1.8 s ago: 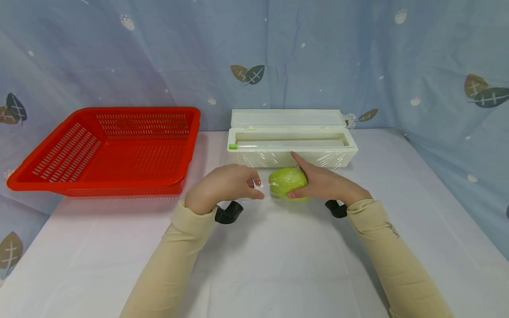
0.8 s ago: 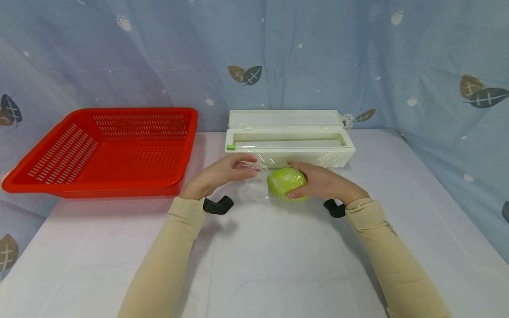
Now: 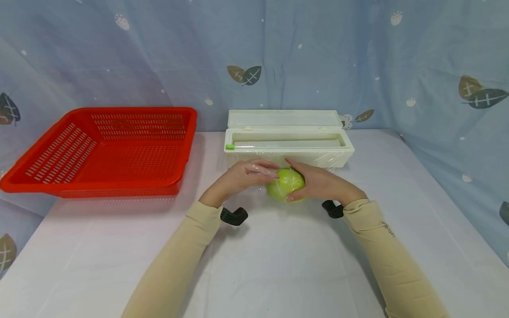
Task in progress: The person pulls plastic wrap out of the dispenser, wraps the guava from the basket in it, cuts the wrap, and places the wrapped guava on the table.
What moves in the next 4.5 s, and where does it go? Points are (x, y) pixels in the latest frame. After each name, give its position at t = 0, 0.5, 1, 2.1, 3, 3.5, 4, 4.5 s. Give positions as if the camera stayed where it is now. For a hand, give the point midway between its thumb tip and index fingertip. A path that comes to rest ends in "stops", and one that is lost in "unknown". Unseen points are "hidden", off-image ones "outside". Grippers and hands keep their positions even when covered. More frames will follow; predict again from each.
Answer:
clear plastic wrap sheet: (274, 175) (281, 175) (286, 174) stops
left hand: (274, 180) (285, 174) (292, 168) (289, 165) (282, 167) (279, 166) (276, 170) (274, 170)

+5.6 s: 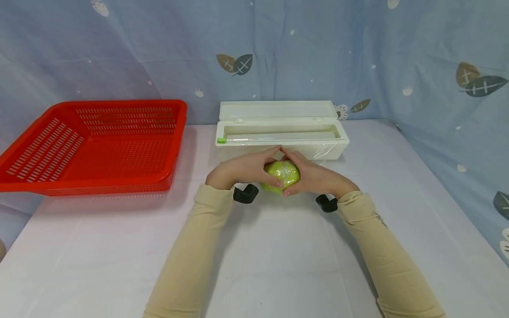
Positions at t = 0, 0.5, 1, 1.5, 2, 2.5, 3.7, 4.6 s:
left hand: (283, 165) (285, 172) (286, 176) stops

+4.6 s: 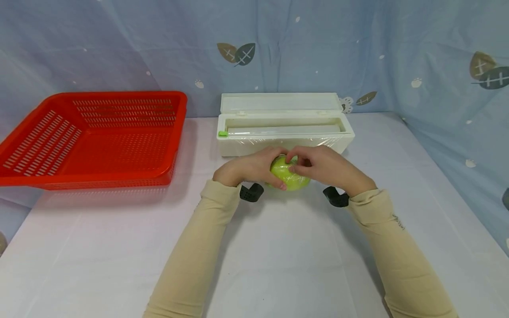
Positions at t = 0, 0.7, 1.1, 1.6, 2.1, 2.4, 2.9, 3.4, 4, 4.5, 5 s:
right hand: (287, 166) (292, 161) (299, 161) (303, 163) (305, 165) (307, 166) (308, 165) (310, 162) (303, 150) (287, 166) (277, 171)

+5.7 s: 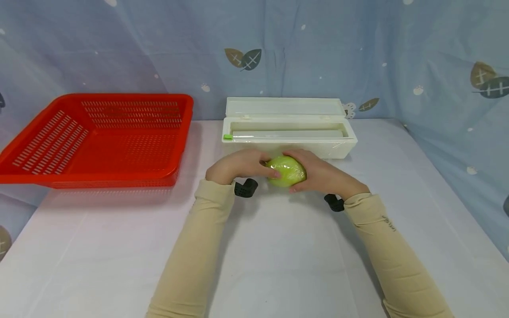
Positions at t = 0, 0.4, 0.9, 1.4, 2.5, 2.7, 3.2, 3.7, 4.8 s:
small green slide cutter: (227, 137) (227, 137) (231, 137) (230, 136) (234, 136) (235, 136) (240, 136) stops
left hand: (272, 175) (261, 153) (229, 128) (227, 139) (229, 139) (228, 138) (231, 138) (232, 136) (234, 135)

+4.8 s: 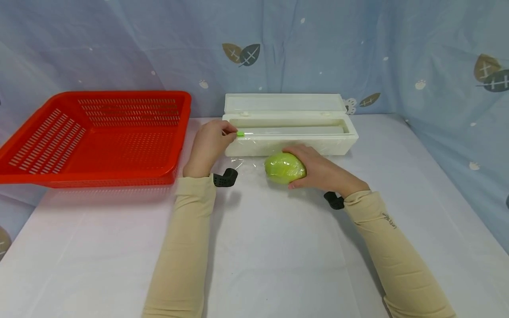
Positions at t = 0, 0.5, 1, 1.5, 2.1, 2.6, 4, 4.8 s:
small green slide cutter: (240, 134) (241, 134) (242, 134) (247, 134) (250, 134) (251, 134) (257, 135) (259, 135)
left hand: (233, 132) (234, 131) (235, 132) (240, 132) (244, 134) (246, 133) (253, 135) (255, 135)

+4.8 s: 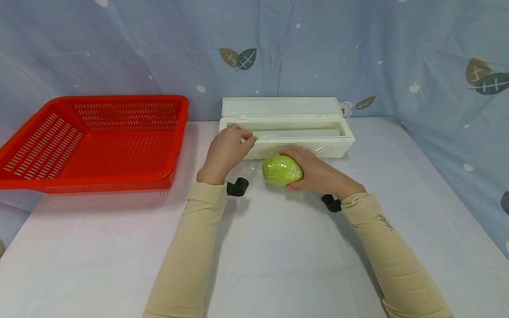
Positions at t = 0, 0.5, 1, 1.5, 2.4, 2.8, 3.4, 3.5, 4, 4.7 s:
small green slide cutter: (256, 138) (260, 137) (263, 138) (265, 137) stops
left hand: (252, 137) (258, 139) (260, 140) (263, 140) stops

